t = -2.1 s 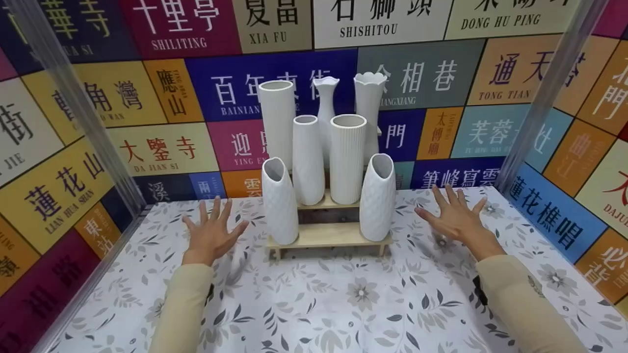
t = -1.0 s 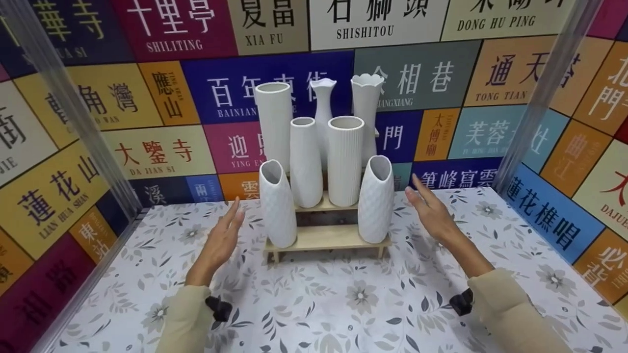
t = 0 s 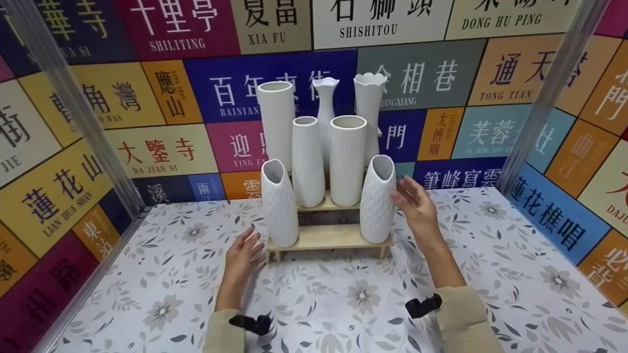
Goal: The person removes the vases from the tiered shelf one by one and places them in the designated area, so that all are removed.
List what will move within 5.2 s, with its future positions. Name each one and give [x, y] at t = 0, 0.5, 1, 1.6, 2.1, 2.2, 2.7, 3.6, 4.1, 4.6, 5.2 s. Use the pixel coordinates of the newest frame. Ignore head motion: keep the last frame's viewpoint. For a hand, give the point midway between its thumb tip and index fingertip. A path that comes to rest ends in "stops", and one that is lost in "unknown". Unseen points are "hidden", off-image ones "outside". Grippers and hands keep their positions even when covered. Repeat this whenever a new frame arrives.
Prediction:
white diamond-textured vase with slanted mouth: [378, 200] [378, 200] [378, 200] [400, 195] [421, 199] [422, 201] [427, 203] [426, 205] [426, 205] [423, 194] [438, 188]
left hand: [261, 227] [275, 237] stops
right hand: [405, 182] [390, 191] [388, 193] [409, 188] [430, 190] [432, 192] [437, 196] [437, 197] [434, 201] [431, 189] [445, 184]

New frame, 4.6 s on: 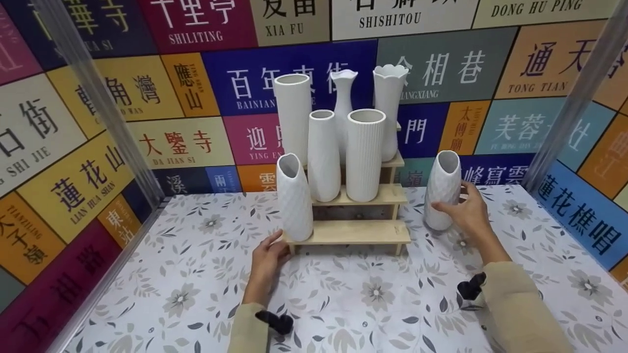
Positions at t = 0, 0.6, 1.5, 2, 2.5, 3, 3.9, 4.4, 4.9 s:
white diamond-textured vase with slanted mouth: [443, 191] [458, 186] stops
right hand: [452, 186] [467, 181] [466, 181] [472, 183] [465, 168] [389, 170] [313, 196] [306, 203] [306, 206]

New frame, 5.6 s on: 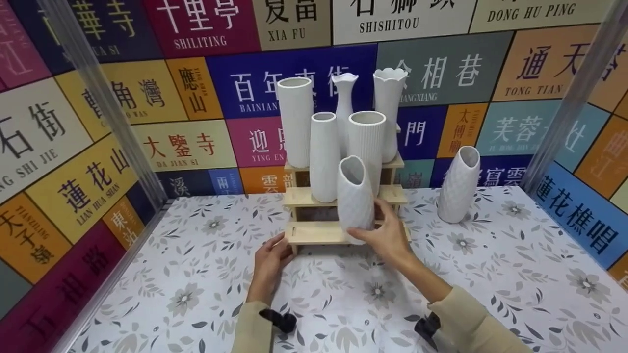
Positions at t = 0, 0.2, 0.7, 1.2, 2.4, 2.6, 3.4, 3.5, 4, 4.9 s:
white diamond-textured vase with slanted mouth: [355, 200] [391, 193] [466, 189] [497, 201] [497, 189] [496, 187] stops
right hand: [364, 208] [398, 204] [470, 198] [501, 206] [506, 197] [505, 196] [502, 195] [502, 195] [509, 182] [415, 155]

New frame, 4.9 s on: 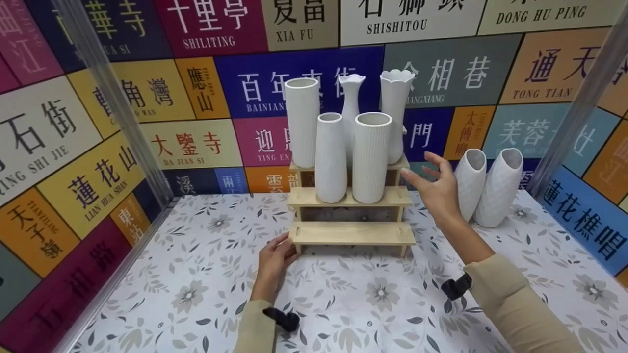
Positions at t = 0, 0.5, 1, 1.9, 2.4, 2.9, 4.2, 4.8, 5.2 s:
white ribbed cylindrical vase: [370, 158] [370, 158] [371, 157] [429, 170] [495, 184] [535, 201] stops
right hand: [421, 156] [388, 158] [379, 162] [436, 176] [499, 188] [539, 203] [542, 206] stops

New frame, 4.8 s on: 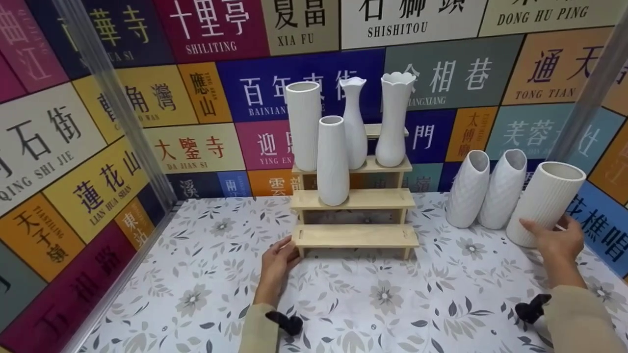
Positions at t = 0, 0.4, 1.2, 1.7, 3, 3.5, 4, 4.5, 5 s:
smooth white tapered vase: [333, 161] [333, 161] [333, 161] [333, 161] [333, 161] [333, 161] [335, 163] [368, 164] [427, 168]
right hand: [548, 209] [548, 208] [529, 172] [439, 162] [349, 171] [341, 172] [344, 175] [376, 179] [433, 185]

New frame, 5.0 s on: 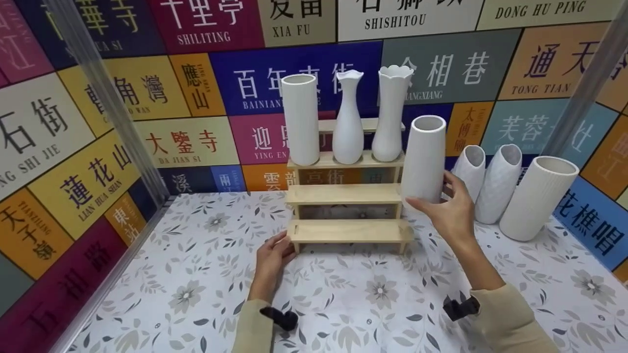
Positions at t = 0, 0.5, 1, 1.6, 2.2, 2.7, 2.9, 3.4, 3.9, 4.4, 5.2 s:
smooth white tapered vase: [424, 163] [470, 172] [494, 187] [491, 201] [497, 205] [502, 203] [500, 203] [498, 201] stops
right hand: [430, 180] [475, 183] [498, 198] [497, 211] [500, 216] [510, 217] [509, 214] [507, 213] [505, 213] [503, 213] [516, 181]

